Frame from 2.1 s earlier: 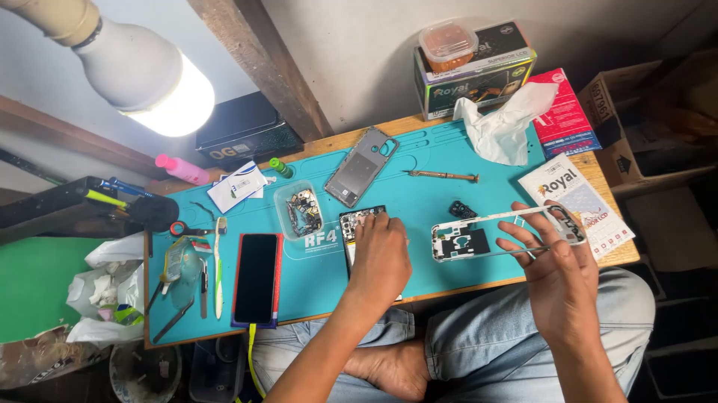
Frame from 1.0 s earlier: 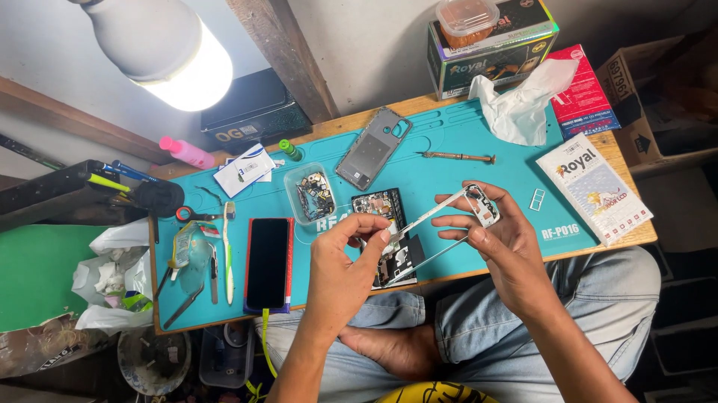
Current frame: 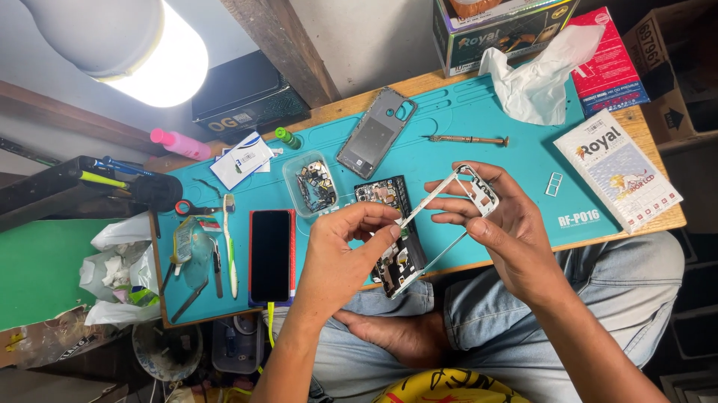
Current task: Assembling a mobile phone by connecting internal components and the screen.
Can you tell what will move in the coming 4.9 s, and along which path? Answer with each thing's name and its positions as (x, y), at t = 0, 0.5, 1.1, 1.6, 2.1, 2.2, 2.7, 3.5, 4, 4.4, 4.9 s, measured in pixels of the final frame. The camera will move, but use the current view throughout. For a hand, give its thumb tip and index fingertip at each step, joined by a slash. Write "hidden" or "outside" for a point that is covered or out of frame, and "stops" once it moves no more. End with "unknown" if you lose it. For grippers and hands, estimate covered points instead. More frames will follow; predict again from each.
white plastic phone mid-frame: (435, 231) (430, 232) (437, 237) (438, 242) (435, 242) (436, 226) (373, 235) (320, 234) (323, 233) (325, 233) (343, 249)
phone body with screen and battery: (387, 224) (387, 224) (387, 224) (387, 224) (387, 224) (387, 224) (387, 224) (387, 224) (379, 227) (386, 228) (439, 247)
left hand: (396, 235)/(400, 218) (393, 231)/(400, 223) (394, 239)/(401, 229) (387, 249)/(393, 244) (384, 239)/(387, 230) (349, 223)/(362, 208) (401, 270)/(390, 226) (336, 256)/(343, 231) (340, 258)/(345, 233) (341, 260)/(347, 233) (336, 279)/(368, 246)
right hand: (465, 228)/(458, 167) (457, 234)/(456, 172) (475, 226)/(461, 174) (482, 227)/(466, 179) (479, 233)/(467, 181) (495, 220)/(478, 186) (417, 265)/(421, 228) (395, 247)/(402, 214) (395, 231)/(396, 210) (394, 245)/(398, 217) (455, 260)/(427, 220)

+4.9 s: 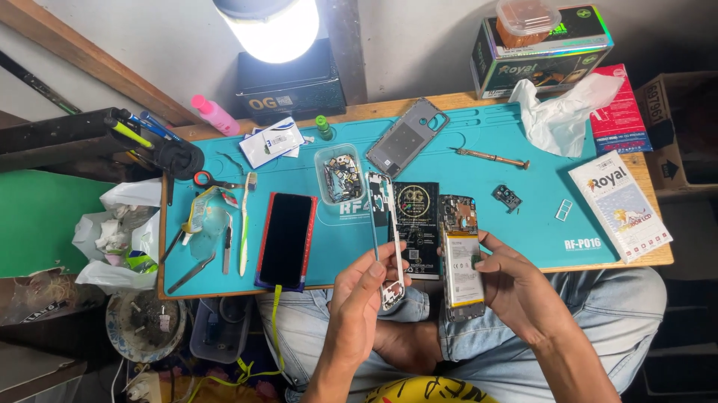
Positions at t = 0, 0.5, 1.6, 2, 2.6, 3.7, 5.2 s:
white plastic phone mid-frame: (385, 243) (415, 253) (432, 260) (434, 260) (438, 262) (447, 264) (425, 258)
phone body with screen and battery: (462, 257) (467, 265) (459, 267) (459, 266) (460, 266) (454, 268) (453, 280)
left hand: (380, 269)/(404, 245) (414, 286)/(424, 258) (428, 296)/(427, 262) (428, 294)/(428, 262) (437, 298)/(433, 264) (457, 311)/(423, 257) (417, 293)/(412, 256)
right hand: (485, 268)/(457, 230) (490, 258)/(476, 229) (478, 263)/(464, 222) (477, 263)/(462, 223) (479, 262)/(464, 224) (494, 247)/(460, 228) (503, 239)/(460, 245)

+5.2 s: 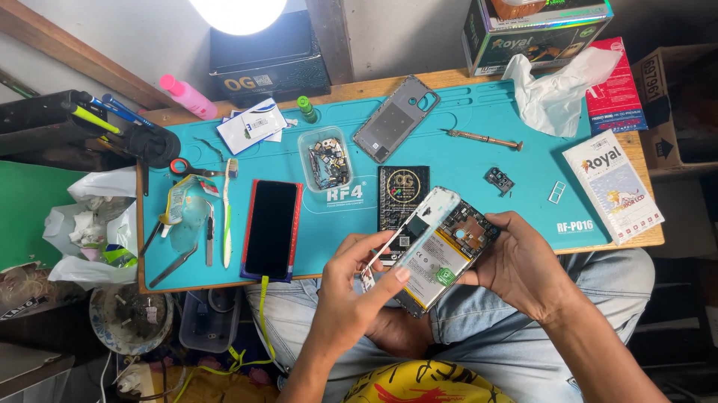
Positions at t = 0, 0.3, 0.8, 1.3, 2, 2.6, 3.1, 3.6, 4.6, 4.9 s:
white plastic phone mid-frame: (411, 238) (435, 254) (435, 255) (437, 256) (440, 264) (446, 259) (448, 255) (452, 261) (429, 293) (430, 296)
phone body with screen and battery: (441, 260) (435, 256) (435, 256) (437, 257) (440, 264) (446, 259) (448, 255) (452, 261) (429, 293) (430, 296)
left hand: (403, 276)/(398, 237) (433, 291)/(406, 238) (432, 292)/(407, 239) (432, 297)/(406, 241) (439, 307)/(412, 245) (400, 264)/(417, 264) (395, 269)/(416, 273) (402, 268)/(419, 261) (421, 250)/(423, 261) (427, 250)/(430, 257)
right hand: (492, 216)/(448, 224) (493, 217)/(463, 213) (494, 216)/(462, 212) (488, 209)/(446, 213) (470, 206)/(443, 221) (481, 198)/(455, 213) (482, 193)/(458, 208) (483, 197)/(459, 212) (436, 225)/(420, 242) (432, 226)/(413, 237)

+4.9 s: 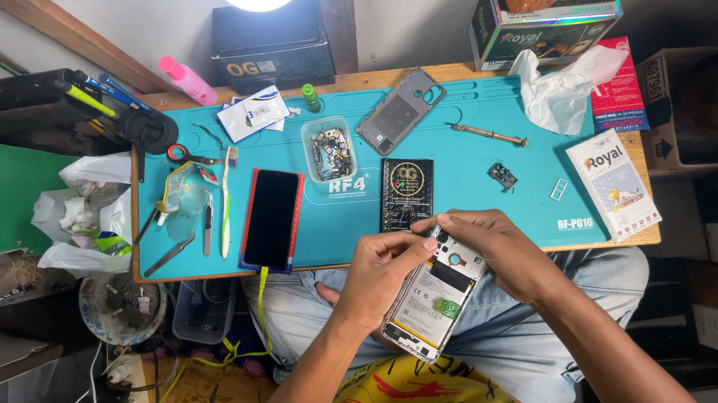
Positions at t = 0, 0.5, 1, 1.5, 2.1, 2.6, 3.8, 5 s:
white plastic phone mid-frame: (435, 291) (420, 272) (425, 284) (439, 234) (446, 208) (448, 211) (445, 249) (427, 254)
phone body with screen and battery: (435, 291) (420, 272) (425, 284) (439, 234) (446, 208) (448, 211) (445, 249) (427, 254)
left hand: (433, 244)/(435, 252) (412, 224)/(416, 233) (413, 213)/(415, 228) (431, 243)/(424, 228) (435, 276)/(400, 214) (414, 247)/(437, 222) (411, 260)/(418, 237) (416, 268)/(425, 245)
right hand: (438, 220)/(418, 231) (459, 213)/(441, 219) (452, 223)/(437, 232) (485, 187)/(467, 193) (512, 175)/(490, 179) (513, 174)/(493, 188) (468, 273)/(466, 251) (435, 278)/(414, 244)

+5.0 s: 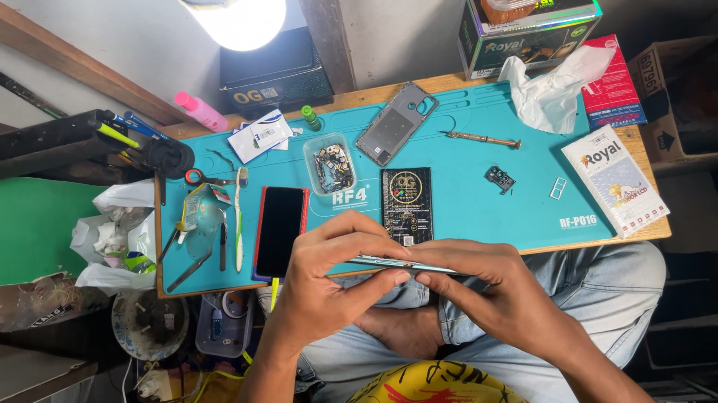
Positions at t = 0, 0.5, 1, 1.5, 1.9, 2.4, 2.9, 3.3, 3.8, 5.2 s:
white plastic phone mid-frame: (413, 265) (404, 270) (426, 255) (436, 236) (435, 222) (447, 244) (440, 244) (441, 249) (443, 249) (456, 244)
phone body with screen and battery: (413, 265) (404, 273) (426, 255) (436, 236) (435, 222) (447, 244) (440, 244) (441, 249) (443, 249) (456, 247)
left hand: (402, 279)/(407, 257) (407, 280)/(410, 265) (412, 255)/(372, 183) (407, 253)/(414, 235) (419, 272)/(420, 245) (452, 284)/(434, 246) (416, 245)/(398, 198) (420, 248)/(406, 199) (422, 247)/(407, 199) (425, 269)/(423, 236)
right hand: (424, 287)/(402, 256) (430, 268)/(406, 272) (436, 264)/(411, 220) (426, 261)/(440, 185) (440, 251)/(452, 188) (486, 228)/(431, 227) (480, 224)/(429, 231) (484, 220)/(429, 232) (488, 222)/(436, 231) (471, 258)/(478, 241)

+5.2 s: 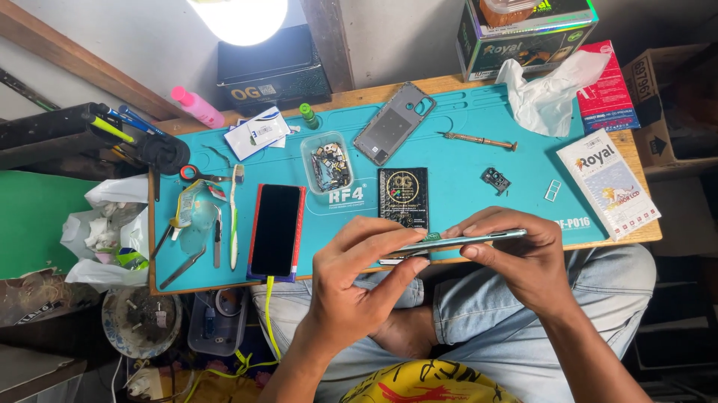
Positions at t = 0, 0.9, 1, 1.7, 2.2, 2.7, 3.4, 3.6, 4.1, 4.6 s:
white plastic phone mid-frame: (452, 242) (453, 244) (461, 241) (460, 242) (460, 229) (431, 242) (431, 193) (433, 207) (413, 212) (412, 208)
phone body with screen and battery: (452, 244) (453, 248) (461, 245) (460, 246) (460, 235) (431, 248) (431, 195) (431, 213) (413, 215) (412, 213)
left hand: (421, 266)/(420, 233) (418, 268)/(408, 219) (409, 267)/(403, 232) (408, 255)/(412, 241) (407, 262)/(396, 222) (420, 259)/(416, 228) (382, 231)/(373, 209) (412, 225)/(381, 180) (407, 219)/(405, 204) (401, 212)/(403, 205)
right hand: (467, 256)/(474, 239) (474, 259)/(490, 239) (480, 256)/(496, 236) (470, 258)/(483, 240) (498, 237)/(514, 217) (436, 261)/(437, 245) (466, 193)/(468, 175) (435, 213)/(448, 200) (424, 219)/(426, 198) (409, 230)/(428, 180)

